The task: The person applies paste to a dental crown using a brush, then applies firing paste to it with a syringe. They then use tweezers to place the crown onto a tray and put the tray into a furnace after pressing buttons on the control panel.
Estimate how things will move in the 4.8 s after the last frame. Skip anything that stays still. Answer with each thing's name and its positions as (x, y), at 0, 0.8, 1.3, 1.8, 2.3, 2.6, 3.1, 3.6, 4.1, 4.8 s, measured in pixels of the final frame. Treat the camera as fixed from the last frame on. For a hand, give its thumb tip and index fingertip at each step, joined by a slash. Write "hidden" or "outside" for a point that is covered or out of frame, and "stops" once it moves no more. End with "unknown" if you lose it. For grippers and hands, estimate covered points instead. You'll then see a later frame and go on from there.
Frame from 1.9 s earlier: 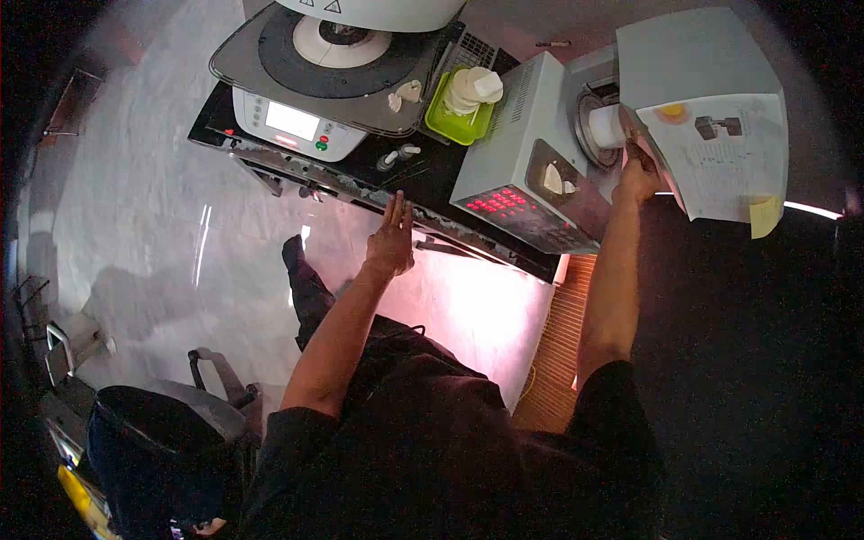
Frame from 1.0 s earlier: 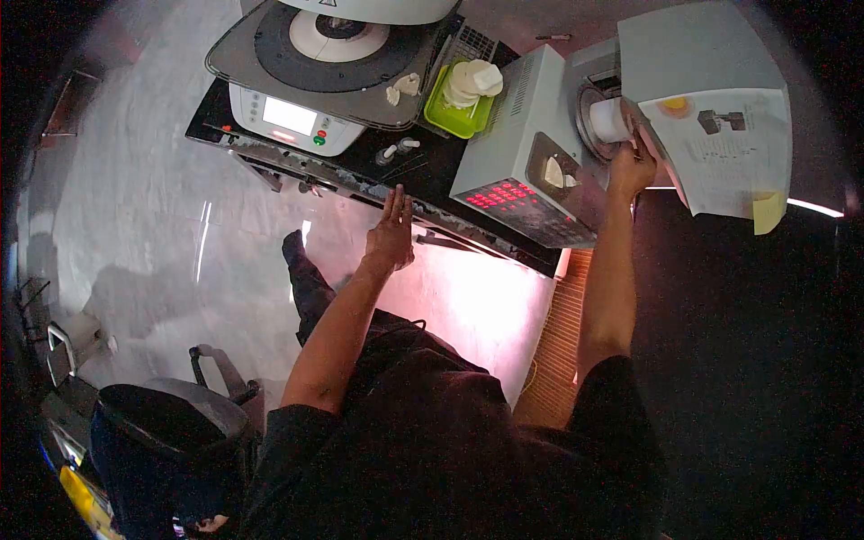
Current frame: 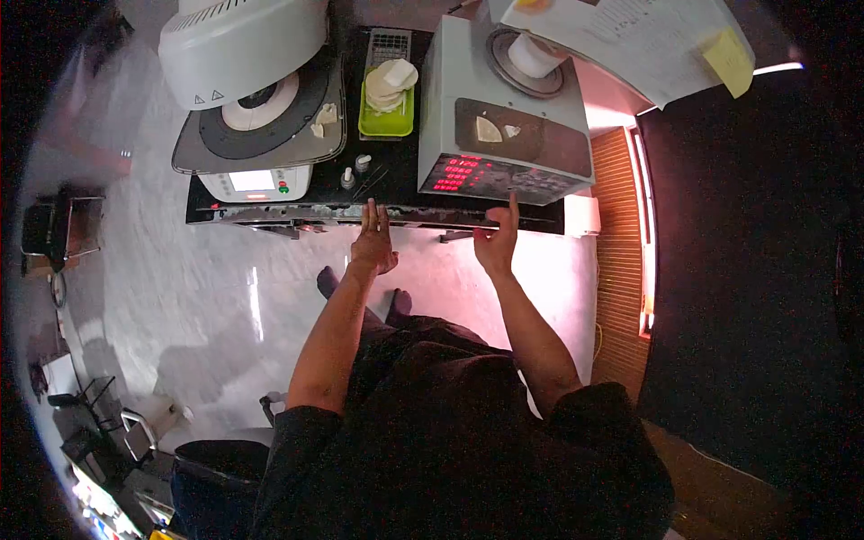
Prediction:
metal tweezers: (370, 182) (370, 182) (370, 182) (370, 182) hidden hidden hidden (383, 184) (372, 183) (474, 153)
left hand: (395, 255)/(378, 205) (394, 252)/(380, 207) (307, 315)/(305, 328) (281, 313)/(271, 320) (226, 357)/(231, 359) (206, 365)/(210, 364) (203, 353)/(209, 350) (217, 317)/(222, 313) (230, 303)/(234, 300) (233, 304)/(237, 303)
right hand: (479, 228)/(489, 214) (475, 267)/(472, 260) (482, 296)/(480, 295) (426, 284)/(426, 283) (374, 311)/(379, 315) (378, 272)/(381, 277) (368, 186)/(377, 188) (373, 191)/(383, 191) (382, 197)/(381, 194) (485, 166)/(470, 182)

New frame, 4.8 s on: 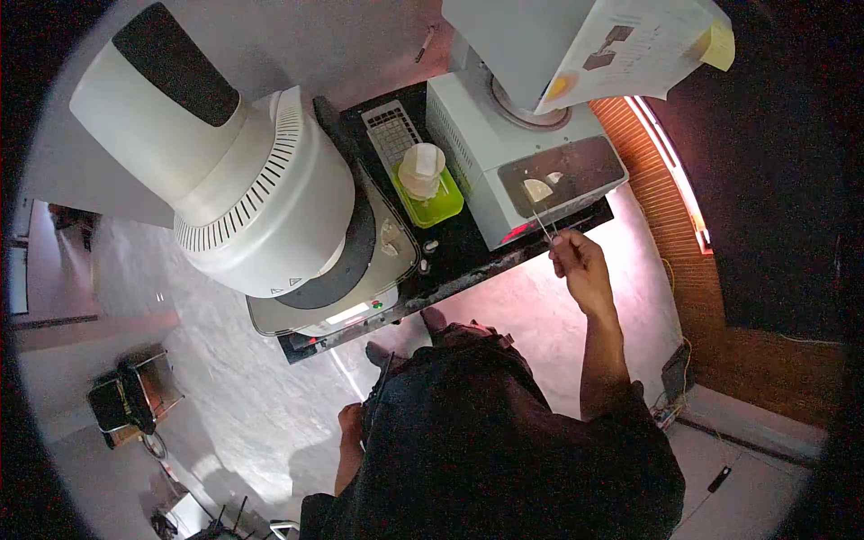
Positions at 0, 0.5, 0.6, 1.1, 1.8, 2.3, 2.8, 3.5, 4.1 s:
metal tweezers: (543, 225) (563, 217) (563, 218) (559, 220) (460, 218) (453, 210) (407, 263) (402, 264) (436, 234)
large white wedge-shaped firing tray piece: (537, 190) (537, 190) (537, 190) (536, 190) (442, 199) (439, 202) stops
small beige firing tray fragment: (389, 250) (389, 250) (389, 250) (389, 250) (389, 250) (389, 250) (389, 250) (388, 249) (420, 219)
right hand: (557, 236)/(551, 253) (570, 232)/(571, 224) (569, 231)/(572, 221) (561, 228)/(564, 218) (467, 228)/(468, 218) (462, 222)/(465, 220) (422, 270)/(419, 256) (417, 272)/(413, 259) (451, 246)/(451, 236)

